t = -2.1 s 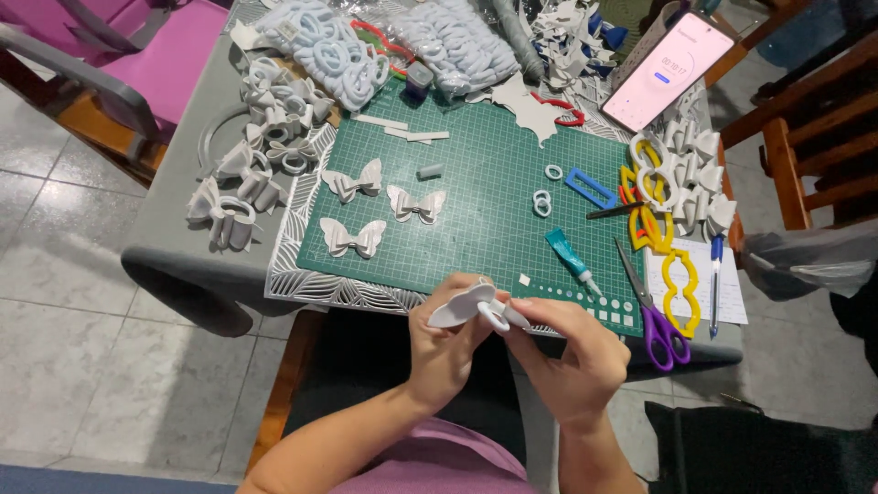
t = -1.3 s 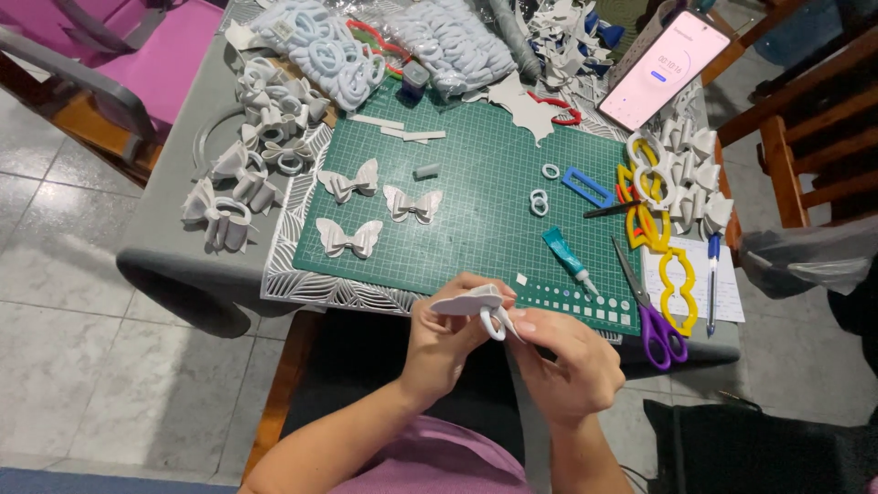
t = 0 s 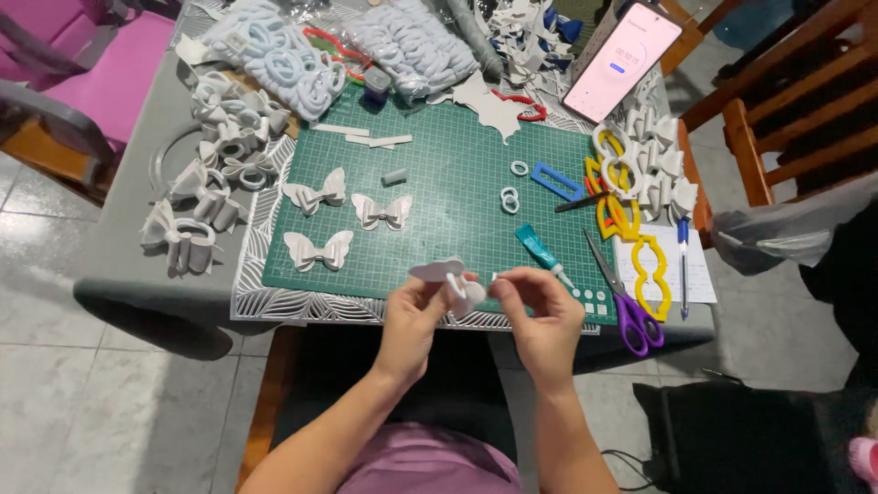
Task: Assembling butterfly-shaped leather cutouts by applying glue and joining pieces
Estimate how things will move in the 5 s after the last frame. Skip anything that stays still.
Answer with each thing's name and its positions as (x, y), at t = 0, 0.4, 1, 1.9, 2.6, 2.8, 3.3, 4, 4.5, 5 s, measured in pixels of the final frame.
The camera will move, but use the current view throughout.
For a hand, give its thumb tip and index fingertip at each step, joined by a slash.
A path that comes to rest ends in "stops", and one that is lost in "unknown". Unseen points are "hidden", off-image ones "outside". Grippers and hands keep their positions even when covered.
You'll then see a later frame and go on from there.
white butterfly bow with hair tie: (451, 283) (424, 237) (446, 239) (436, 235) (430, 229) (434, 232) (445, 242) (435, 236) stops
left hand: (456, 283)/(461, 273) (431, 233)/(437, 229) (452, 237)/(457, 229) (442, 229)/(450, 228) (443, 227)/(446, 225) (445, 231)/(448, 228) (454, 244)/(454, 238) (445, 232)/(450, 231) stops
right hand: (501, 279)/(505, 274) (501, 277)/(508, 269) (501, 283)/(504, 274) (515, 130)/(509, 109) (436, 251)/(447, 213) (465, 235)/(462, 204) (470, 220)/(466, 226) (530, 254)/(534, 239) (514, 249)/(517, 243) (474, 254)/(474, 257)

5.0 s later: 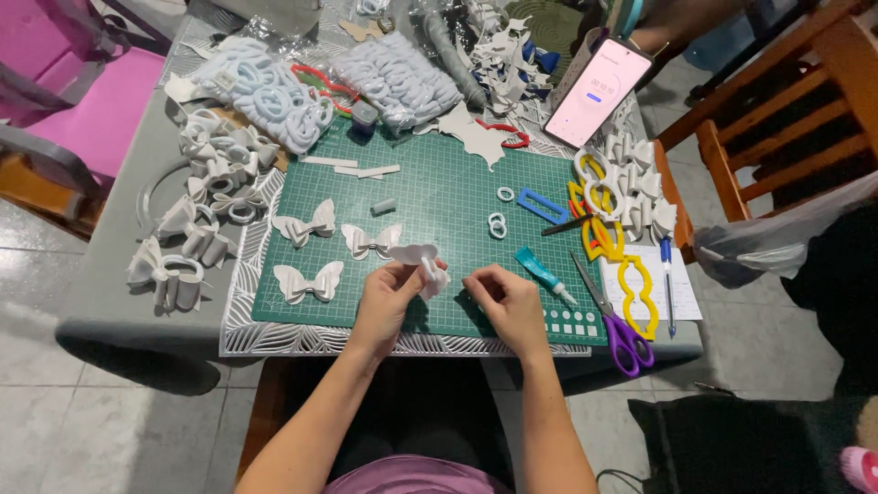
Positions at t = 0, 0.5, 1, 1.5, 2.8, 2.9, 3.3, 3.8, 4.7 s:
right hand: (464, 280)/(465, 283) (468, 280)/(469, 284) (473, 278)/(474, 278) (476, 277)/(488, 289) (499, 271)/(502, 298) (495, 272)/(502, 292) (486, 276)/(493, 298) (482, 284)/(499, 292) (532, 308)/(530, 229)

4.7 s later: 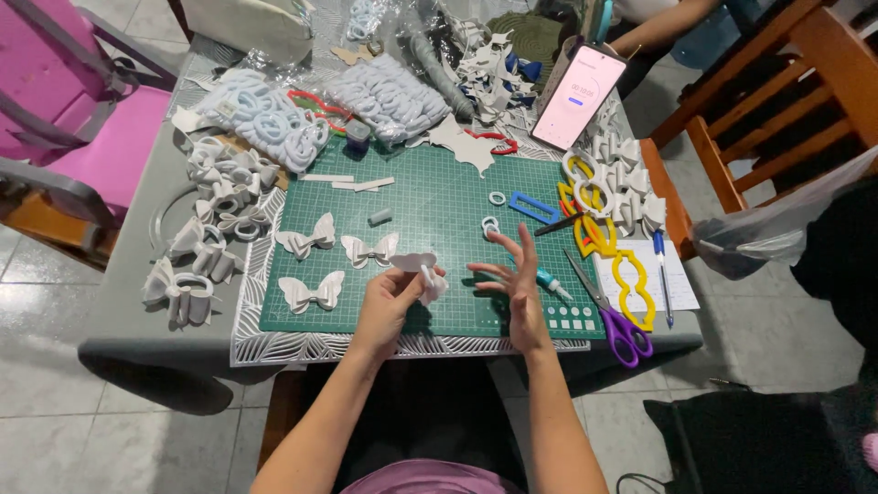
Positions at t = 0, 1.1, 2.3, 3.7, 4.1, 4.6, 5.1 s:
right hand: (522, 298)/(518, 226) (460, 288)/(458, 276) stops

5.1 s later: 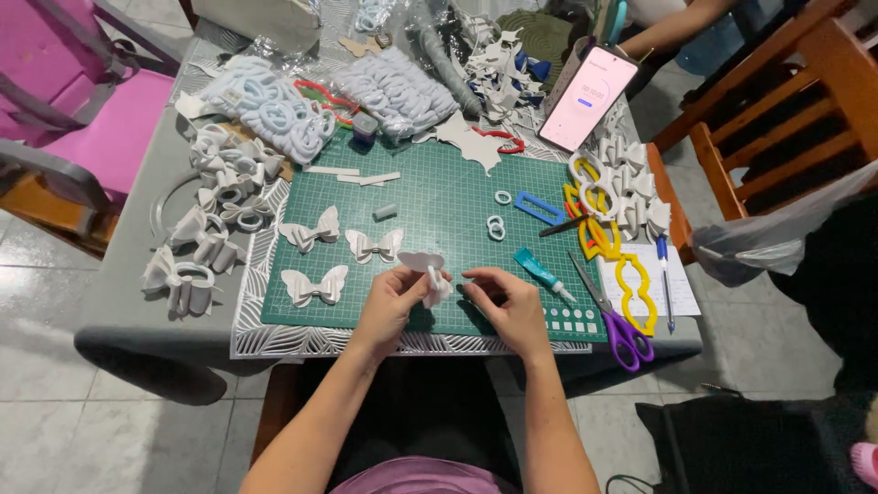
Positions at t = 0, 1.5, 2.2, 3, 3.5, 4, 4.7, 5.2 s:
white butterfly bow with hair tie: (429, 272) (422, 277) (424, 277) (452, 294) (452, 290) (449, 283) (429, 176) (429, 176)
white butterfly bow: (373, 247) (373, 247) (373, 247) (373, 247) (373, 247) (373, 247) (373, 247) (424, 290)
left hand: (437, 271)/(443, 267) (434, 274)/(436, 275) (436, 275)/(438, 272) (423, 288)/(431, 301) (443, 294)/(437, 306) (435, 311)/(431, 276) (398, 398)/(402, 375) (409, 367)/(414, 345)
right hand: (466, 285)/(462, 274) (466, 287)/(462, 274) (428, 309)/(448, 269) (463, 292)/(463, 294) (493, 286)/(487, 267) (452, 287)/(459, 276) (399, 214)/(407, 196) (427, 301)/(426, 277)

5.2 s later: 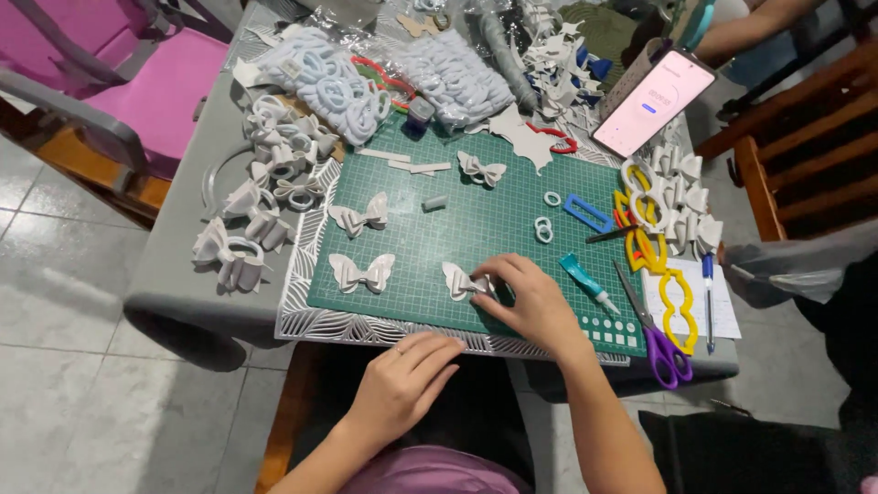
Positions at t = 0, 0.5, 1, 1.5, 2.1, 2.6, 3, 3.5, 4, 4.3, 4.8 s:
white butterfly bow: (469, 285) (499, 303) (493, 294) (490, 292) stops
teal glue tube: (587, 283) (587, 283) (587, 283) (578, 267) (570, 272) (534, 271) (542, 266) (540, 267) (535, 269) stops
left hand: (457, 365)/(465, 343) (486, 310)/(498, 294) (493, 303)/(484, 275) (479, 289)/(463, 286) (515, 360)/(506, 298) (518, 360)/(503, 295) (526, 355)/(505, 293) stops
right hand: (474, 297)/(475, 274) (495, 319)/(504, 277) (501, 303)/(499, 285) (581, 279)/(589, 270) (558, 274)/(557, 267) (525, 271)/(522, 265) (533, 268)/(528, 263) (530, 270)/(527, 265) (525, 270)/(523, 267) stops

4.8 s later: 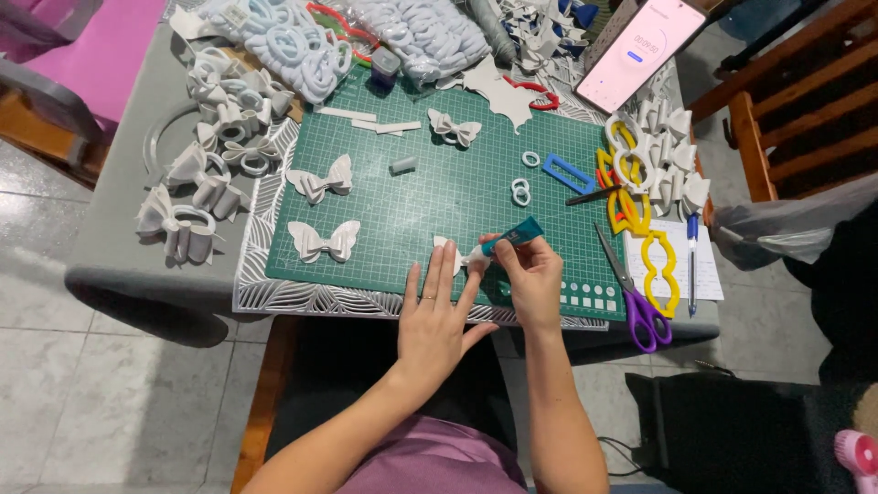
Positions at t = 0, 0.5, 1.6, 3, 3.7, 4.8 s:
teal glue tube: (509, 237) (508, 239) (564, 219) (575, 232) stops
pale blue hair tie: (521, 196) (521, 196) (521, 196) (475, 252) (469, 255) (464, 258)
left hand: (500, 323)/(480, 265) (501, 324)/(480, 267) (501, 328)/(486, 265) (468, 257)/(472, 250) (463, 257)/(463, 252) (459, 257)/(454, 258)
right hand: (495, 238)/(494, 235) (494, 241)/(494, 236) (565, 222)/(562, 216) (489, 251)/(484, 249) (483, 257)/(479, 254) (474, 260)/(475, 248)

